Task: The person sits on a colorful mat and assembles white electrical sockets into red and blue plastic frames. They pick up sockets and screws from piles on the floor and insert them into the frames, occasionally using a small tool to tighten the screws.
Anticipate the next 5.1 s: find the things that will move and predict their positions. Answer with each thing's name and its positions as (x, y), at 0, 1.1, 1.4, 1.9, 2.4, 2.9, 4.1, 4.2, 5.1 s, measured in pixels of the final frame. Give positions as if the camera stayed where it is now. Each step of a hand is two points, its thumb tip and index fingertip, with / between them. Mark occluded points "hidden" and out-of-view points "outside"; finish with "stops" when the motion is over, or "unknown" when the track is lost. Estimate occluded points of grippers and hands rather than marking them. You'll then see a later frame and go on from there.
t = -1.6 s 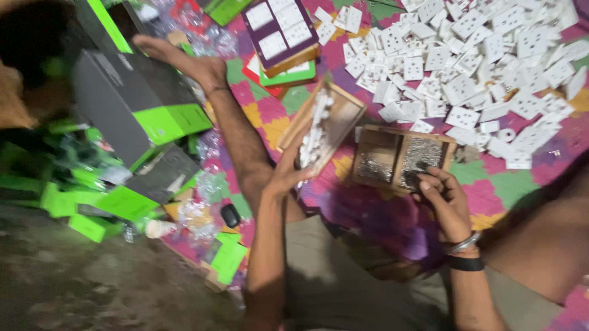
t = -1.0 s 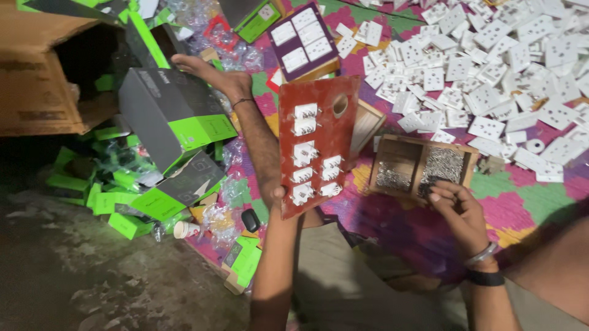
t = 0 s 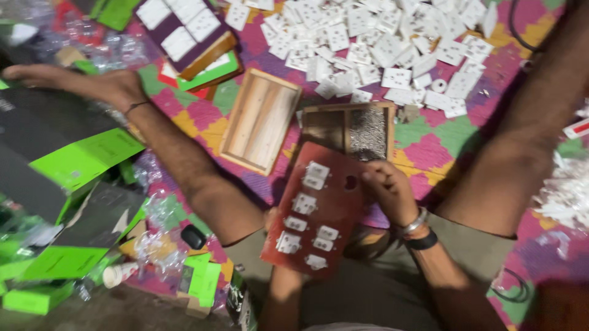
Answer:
red switchboard panel with white sockets: (315, 208) (297, 194) (307, 193) (327, 207) (331, 212) (338, 213) (359, 193) (356, 197) (349, 212)
left hand: (285, 211)/(295, 183) (267, 196)/(280, 172) (282, 202)/(304, 182) (311, 206)/(336, 191) (318, 208)/(346, 190) (328, 211)/(354, 196) (63, 48)/(66, 57) (67, 38)/(66, 62) (129, 38)/(43, 72)
right hand: (365, 174)/(362, 171) (337, 149)/(344, 149) (340, 146)/(342, 139) (342, 163)/(341, 159) (344, 166)/(347, 163) (350, 164)/(353, 165) (362, 156)/(371, 159) (362, 166)/(368, 166) (388, 129)/(390, 128)

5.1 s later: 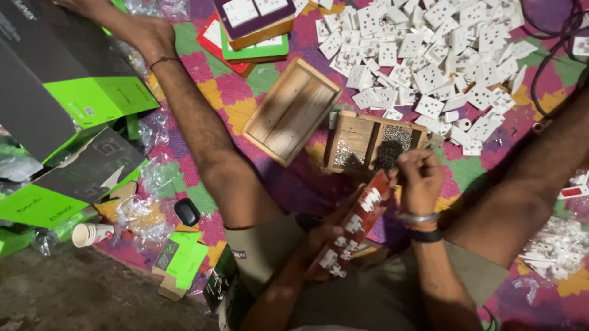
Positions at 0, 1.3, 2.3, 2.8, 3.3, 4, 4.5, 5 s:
red switchboard panel with white sockets: (353, 226) (356, 236) (357, 241) (355, 241) (357, 241) stops
left hand: outside (308, 203)/(330, 167) (354, 243)/(366, 213) (353, 242)/(365, 212) (354, 242)/(365, 213) (354, 246)/(365, 218) (354, 246)/(365, 216) (358, 249)/(368, 220)
right hand: (404, 156)/(406, 156) (374, 151)/(374, 150) (377, 217)/(379, 211) (377, 220)/(377, 213) (374, 222)/(379, 214) (375, 223)/(381, 217) (375, 219)/(382, 216) (385, 213)/(394, 212)

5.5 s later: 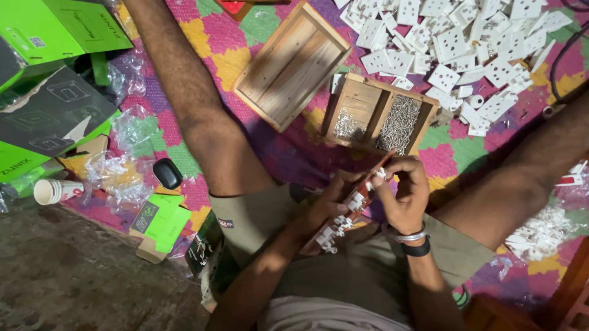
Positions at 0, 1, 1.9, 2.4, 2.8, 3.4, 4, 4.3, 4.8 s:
red switchboard panel with white sockets: (348, 204) (352, 179) outside outside hidden hidden outside stops
wooden switchboard box: (292, 66) (292, 66) (306, 41) outside outside outside stops
black earbud case: (167, 174) (167, 174) (167, 174) (167, 174) (143, 185) (117, 198) (120, 188) (369, 213) (452, 260)
left hand: (346, 208)/(362, 179) (356, 201)/(343, 120) (308, 72)/outside outside (125, 56)/(88, 41) (159, 205)/(149, 204) (149, 167)/(116, 168) (351, 228)/(351, 187) (457, 286)/(471, 227)
right hand: (376, 176)/(391, 173) (420, 151)/(431, 134) (399, 145)/(404, 137) (394, 151)/(397, 145) (380, 149)/(383, 149) (328, 194)/(327, 178) (317, 226)/(314, 212) (365, 224)/(370, 177) (430, 251)/(456, 228)

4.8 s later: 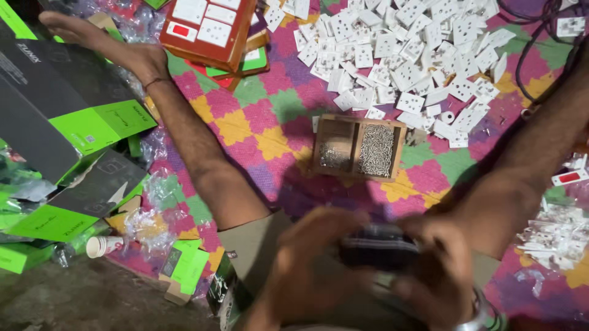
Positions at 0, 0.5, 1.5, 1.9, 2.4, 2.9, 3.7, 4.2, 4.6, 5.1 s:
black earbud case: (379, 248) (373, 212) (342, 177) (345, 169) (358, 176) (347, 173) (181, 219) (204, 220) stops
left hand: (367, 265)/(355, 210) (358, 231)/(350, 183) (335, 193)/(329, 160) (339, 184)/(335, 157) (351, 190)/(347, 160) (340, 183)/(337, 156) (176, 221)/(168, 221) (310, 154)/(304, 144) (321, 141)/(314, 133) (326, 140)/(319, 131)
right hand: (388, 250)/(405, 225) (399, 196)/(393, 185) (462, 184)/(483, 159) outside outside (550, 178)/outside (371, 232)/(372, 210) (394, 227)/(388, 199) (408, 187)/(418, 176) (404, 181)/(416, 174)

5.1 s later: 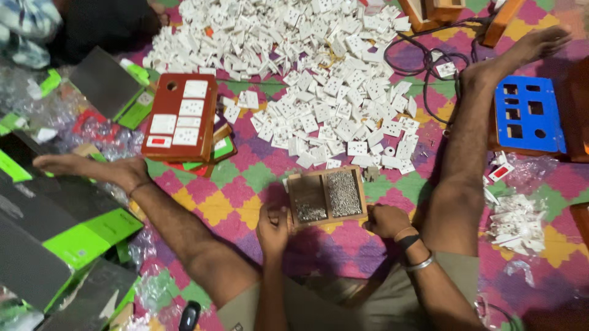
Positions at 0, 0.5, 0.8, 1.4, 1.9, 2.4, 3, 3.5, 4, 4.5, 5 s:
blue panel with cutouts: (528, 113) (528, 113) (528, 113) (528, 113) (527, 102) (578, 78) (302, 232) (313, 227) (374, 178) (354, 187) (328, 207)
wooden switchboard box: (517, 147) (517, 147) (517, 147) (517, 147) (504, 94) (566, 72) (308, 263) (261, 230) (232, 210) (235, 206) (241, 169)
left hand: (284, 209)/(277, 204) (292, 211)/(281, 203) (300, 217)/(290, 209) (300, 219)/(289, 206) (288, 217)/(277, 202) (292, 212)/(286, 201) (269, 243)/(253, 219) unknown
right hand: (364, 227)/(372, 218) (362, 227)/(369, 218) (365, 223)/(368, 216) (501, 135)/(521, 124) (495, 119)/(497, 102) (547, 122)/(583, 98) (353, 249)/(334, 229) (346, 216)/(355, 195) (400, 197)/(403, 195) (389, 194)/(385, 192) (364, 197)/(363, 190)

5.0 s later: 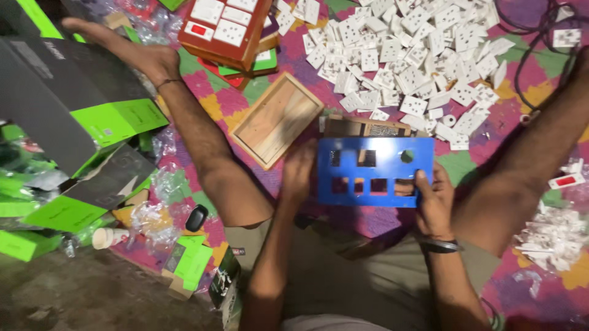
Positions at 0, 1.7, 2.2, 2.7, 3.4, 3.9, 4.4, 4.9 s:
blue panel with cutouts: (375, 172) (337, 138) (348, 128) (359, 119) (349, 134) (345, 138) (347, 143) (361, 144)
small white switch: hidden outside hidden hidden (551, 173) (520, 168) (486, 163) (449, 157)
left hand: (300, 151)/(305, 141) (293, 133)/(308, 119) unknown
right hand: (420, 174)/(421, 166) (557, 174)/(572, 170) (572, 113)/outside (555, 143)/(566, 138) (556, 181)/(567, 177) (571, 176)/(573, 164) (552, 89)/(554, 87) (448, 164)/(455, 148)

